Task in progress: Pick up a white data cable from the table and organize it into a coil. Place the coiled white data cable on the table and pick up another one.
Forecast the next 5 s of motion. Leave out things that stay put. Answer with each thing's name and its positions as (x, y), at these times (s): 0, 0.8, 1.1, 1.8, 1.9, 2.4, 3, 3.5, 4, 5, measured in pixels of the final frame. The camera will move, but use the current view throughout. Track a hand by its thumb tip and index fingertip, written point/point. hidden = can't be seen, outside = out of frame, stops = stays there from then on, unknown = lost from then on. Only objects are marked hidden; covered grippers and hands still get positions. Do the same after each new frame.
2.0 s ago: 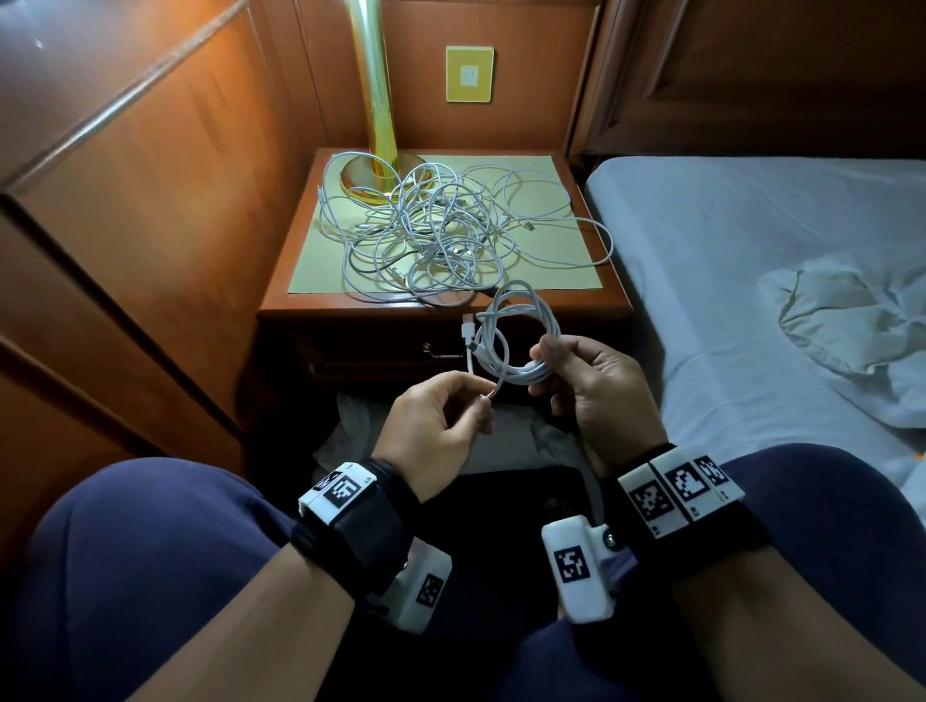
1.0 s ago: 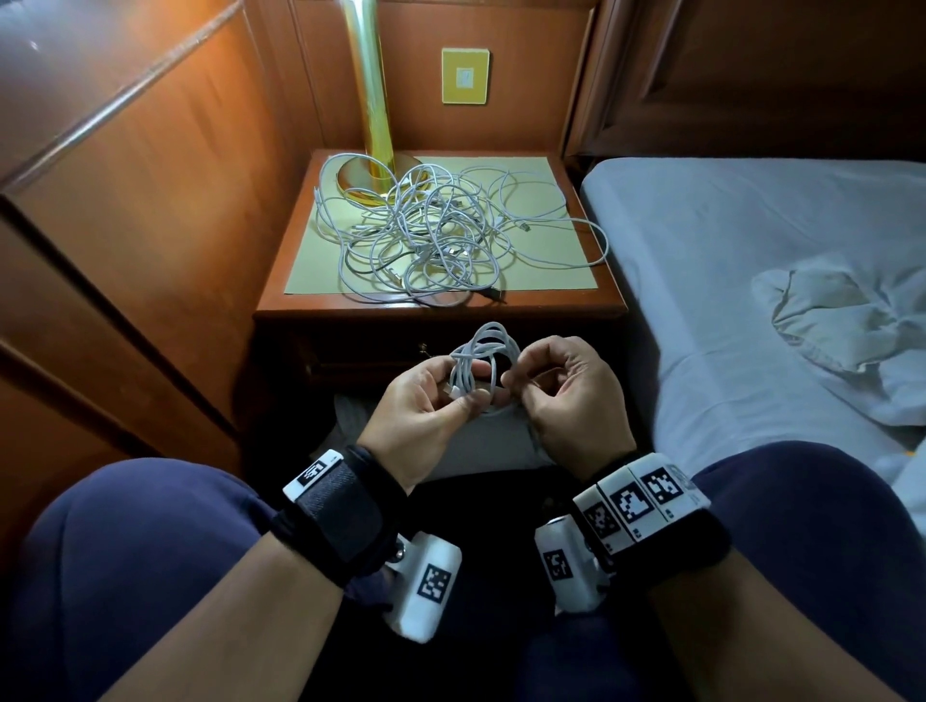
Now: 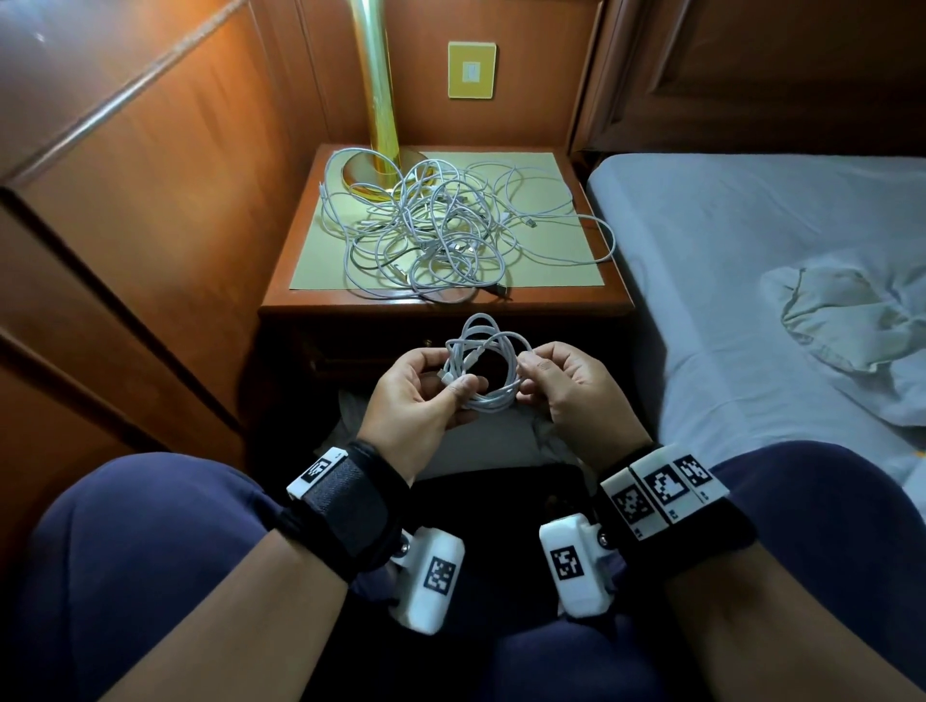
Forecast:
white data cable: (483, 365) (491, 374) (492, 372) (507, 380) (502, 372) (555, 249) (637, 268) (629, 269) (581, 271) hidden
white data cable: hidden hidden hidden hidden hidden hidden hidden (516, 221) (414, 162) (488, 216)
left hand: (472, 377)/(460, 357) (477, 381)/(467, 360) (477, 378)/(463, 342) (494, 388)/(495, 347) (485, 380)/(480, 338) (492, 266)/(477, 249) (571, 245)/(559, 232) (508, 195)/(514, 213) (387, 157)/(401, 160) (445, 241)/(423, 270)
right hand: (518, 353)/(513, 373) (537, 348)/(536, 366) (549, 341)/(551, 361) (528, 340)/(542, 352) (525, 343)/(528, 352) (576, 248)/(579, 247) (653, 263)/(651, 272) (644, 268)/(640, 275) (587, 246)/(603, 244) (562, 122)/(510, 152)

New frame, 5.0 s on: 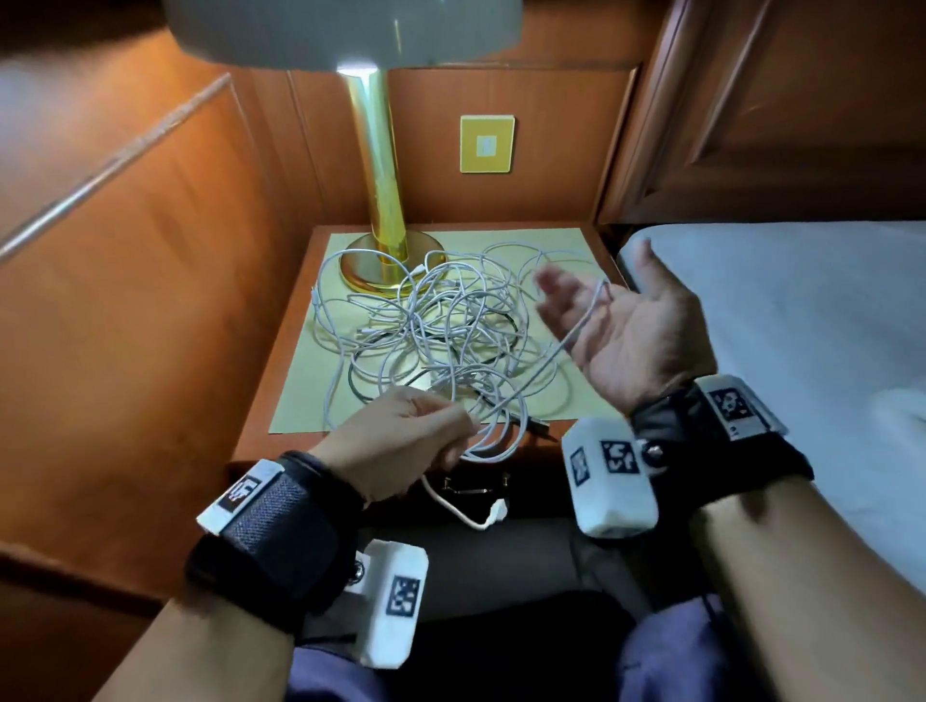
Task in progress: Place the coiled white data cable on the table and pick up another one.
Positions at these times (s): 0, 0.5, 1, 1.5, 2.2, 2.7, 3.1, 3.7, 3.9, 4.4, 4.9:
white data cable: (535, 369) (547, 399) (450, 408) (445, 366) (381, 336) (437, 353) (518, 373) (552, 654) (576, 685) (577, 583) outside
left hand: (479, 415)/(448, 460) (368, 356)/(391, 359) (442, 349)/(459, 381) (429, 374)/(434, 406) (280, 320)/(264, 370) (317, 368)/(310, 413) (377, 377)/(352, 427) (442, 596)/(458, 508) (532, 691)/outside (381, 586)/(386, 621) outside
right hand: (633, 239)/(556, 268) (585, 296)/(559, 284) (487, 428)/(460, 423) (451, 362)/(444, 350) (469, 343)/(477, 332) (583, 265)/(574, 254) (554, 266)/(526, 257) (565, 583)/(555, 624) outside/(603, 673) (825, 602)/(847, 635) (618, 680)/outside

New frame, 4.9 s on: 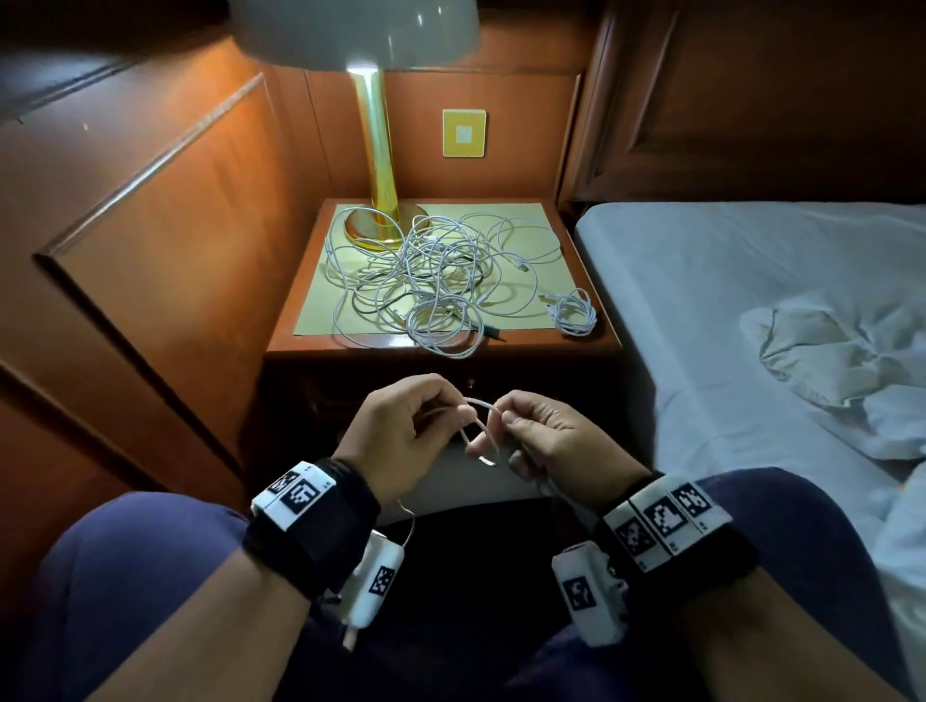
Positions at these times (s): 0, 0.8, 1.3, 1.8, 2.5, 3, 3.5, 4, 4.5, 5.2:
white data cable: (482, 420) (479, 427) (456, 407) (464, 419) (515, 358) (489, 412) (496, 415) (555, 357) (491, 412) (549, 372)
left hand: (468, 410)/(462, 413) (463, 389)/(466, 414) (437, 363)/(444, 372) (454, 385)/(451, 384) (439, 394)/(431, 401) (480, 410)/(473, 417) (452, 376)/(448, 385) (399, 376)/(394, 382) (474, 406)/(471, 414) (378, 362)/(376, 367)
right hand: (507, 410)/(497, 430) (491, 409)/(491, 417) (487, 417)/(485, 427) (494, 407)/(481, 430) (555, 359)/(540, 369) (500, 412)/(500, 435) (521, 380)/(514, 410) (588, 344)/(570, 356) (503, 401)/(508, 430) (580, 349)/(591, 381)

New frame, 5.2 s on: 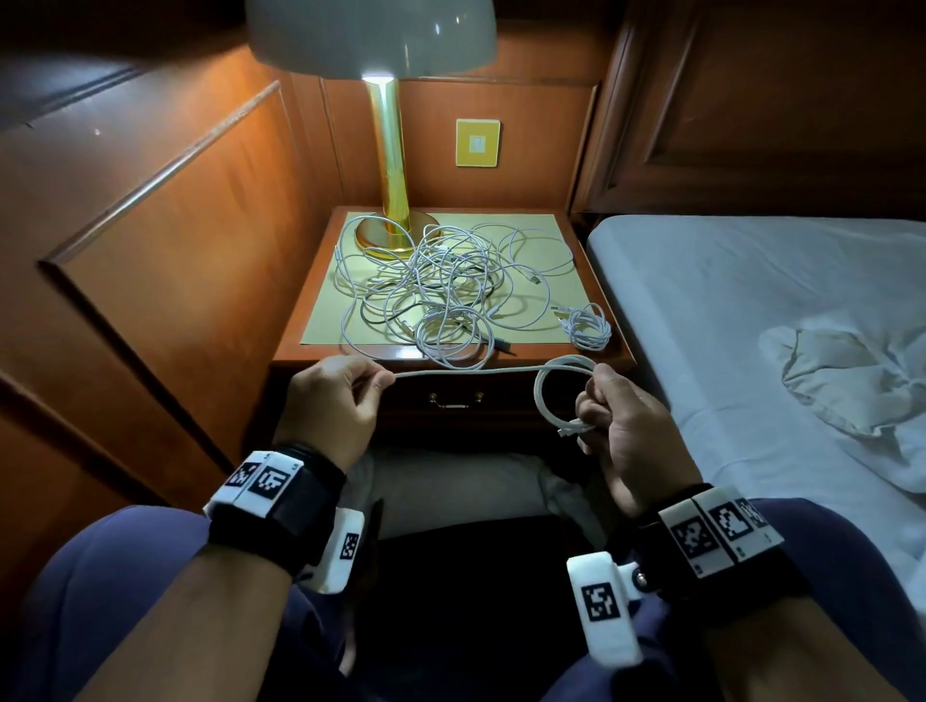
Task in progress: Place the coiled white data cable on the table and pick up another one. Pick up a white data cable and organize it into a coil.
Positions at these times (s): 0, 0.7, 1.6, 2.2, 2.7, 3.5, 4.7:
white data cable: (564, 392) (512, 416) (501, 437) (496, 427) (501, 427) (549, 327) hidden
left hand: (386, 377)/(384, 382) (487, 428)/(487, 437) (469, 410)/(479, 414) (475, 415)/(489, 407) (480, 413)/(492, 400) (485, 327)/(491, 344) (453, 266)/(457, 268)
right hand: (597, 369)/(608, 403) (517, 414)/(527, 449) (529, 402)/(541, 449) (519, 394)/(515, 435) (520, 393)/(517, 432) (569, 306)/(570, 312) (534, 283)/(547, 284)

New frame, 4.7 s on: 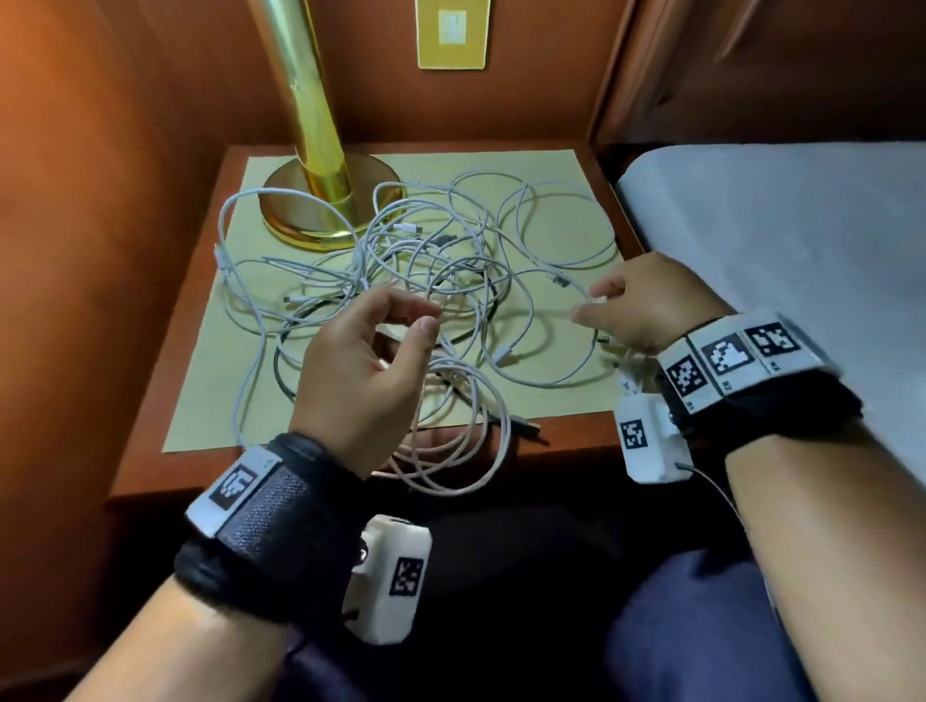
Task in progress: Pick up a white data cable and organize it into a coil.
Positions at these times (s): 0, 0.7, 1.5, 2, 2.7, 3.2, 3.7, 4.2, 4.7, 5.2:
white data cable: hidden (439, 441) (400, 453) (387, 471) (465, 387) (494, 437) (525, 626) (516, 651) outside (596, 672)
left hand: (431, 315)/(439, 316) (319, 467)/(326, 469) (339, 504)/(328, 406) (317, 487)/(325, 484) (357, 396)/(354, 397) outside/(212, 647) unknown
right hand: (570, 305)/(588, 298) (506, 366)/(499, 369) (427, 476)/(409, 440) (445, 478)/(494, 478) (571, 402)/(607, 434) (669, 351)/(688, 352) (778, 480)/(649, 558) (690, 614)/(638, 678) (683, 628)/(627, 697) (671, 622)/(616, 674)

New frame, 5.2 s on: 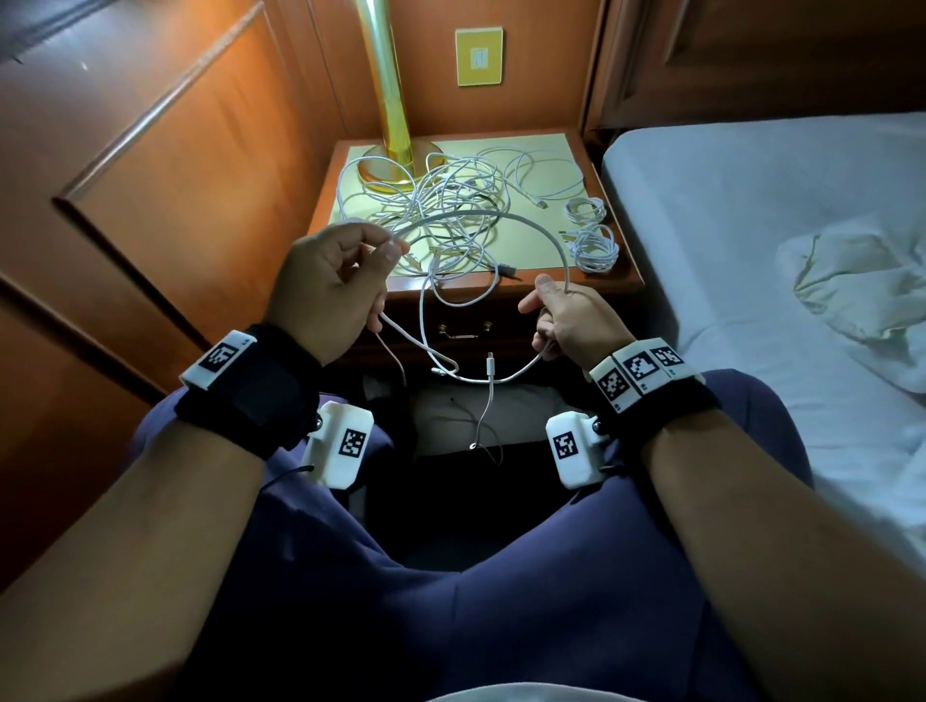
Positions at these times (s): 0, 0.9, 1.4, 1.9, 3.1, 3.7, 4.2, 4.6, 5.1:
white data cable: (482, 214) (471, 282) (479, 249) (469, 230) (492, 427) (482, 406) (462, 308) (513, 372) (483, 408)
left hand: (393, 240)/(404, 250) (355, 257)/(356, 272) (380, 321)/(377, 338) (441, 335)/(433, 332) (464, 387)/(440, 396) (462, 438)/(471, 382) (343, 303)/(357, 321) (444, 369)/(444, 374) (465, 372)/(460, 375)
right hand: (540, 273)/(522, 310) (545, 300)/(583, 326) (569, 304)/(576, 326) (509, 278)/(500, 300) (502, 491)/(513, 489) (476, 416)/(473, 423) (560, 318)/(569, 349) (580, 347)/(553, 346) (512, 415)/(473, 396)

